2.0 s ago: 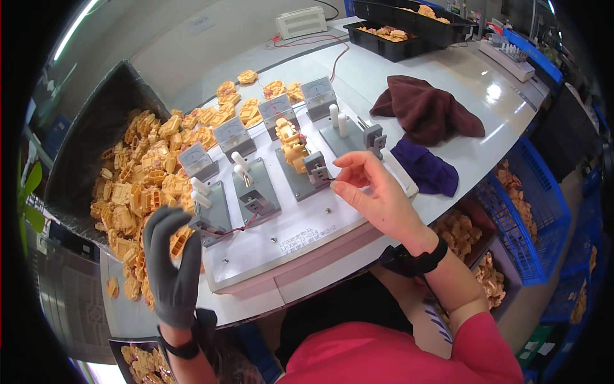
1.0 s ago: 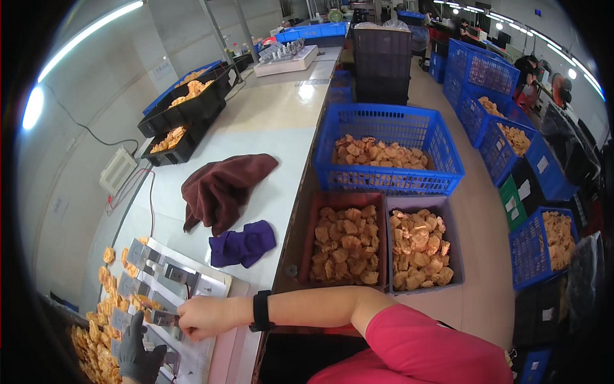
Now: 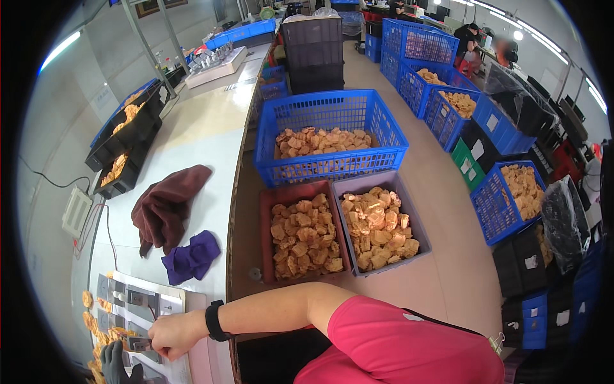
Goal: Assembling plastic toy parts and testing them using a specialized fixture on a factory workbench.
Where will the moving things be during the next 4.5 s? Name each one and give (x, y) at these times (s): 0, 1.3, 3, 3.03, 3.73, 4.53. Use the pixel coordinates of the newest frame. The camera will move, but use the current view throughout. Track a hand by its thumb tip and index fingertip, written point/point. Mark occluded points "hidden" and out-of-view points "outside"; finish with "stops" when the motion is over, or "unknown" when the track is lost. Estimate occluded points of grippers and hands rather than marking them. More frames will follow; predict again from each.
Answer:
orange plastic toy gearbox: (119, 335) (119, 335) (132, 346) (131, 347) (271, 353) hidden
left hand: (135, 366)/(118, 343) (138, 374)/(120, 349) (135, 350)/(133, 338) (134, 351)/(131, 339) (270, 383)/(240, 359) outside
right hand: (176, 357)/(172, 355) (180, 353)/(178, 349) (159, 360)/(148, 349) (159, 363)/(148, 352) (284, 359)/(262, 344) (311, 293)/(312, 293)

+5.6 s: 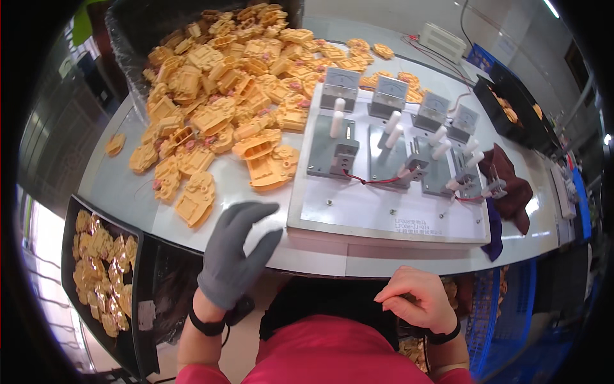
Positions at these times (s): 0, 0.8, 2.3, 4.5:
orange plastic toy gearbox: (257, 145) (252, 135) (258, 207) hidden
left hand: (277, 236)/(273, 207) (245, 144)/(244, 124) (235, 204)/(264, 190) (251, 157)/(286, 162)
right hand: (380, 306)/(377, 302) (367, 274)/(361, 271) (371, 221)/(373, 195) (314, 163)/(311, 166)

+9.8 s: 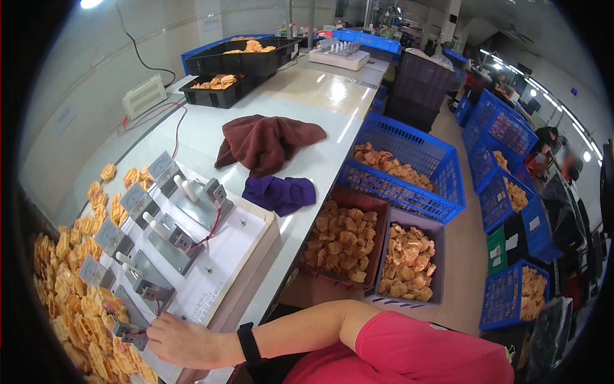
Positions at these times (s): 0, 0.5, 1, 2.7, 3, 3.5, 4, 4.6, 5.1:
left hand: outside/(161, 379) (175, 382)/(161, 377) outside/(170, 376) (184, 382)/(171, 376) (184, 382)/(171, 376) (186, 379)/(165, 373) (185, 377)/(172, 371) stops

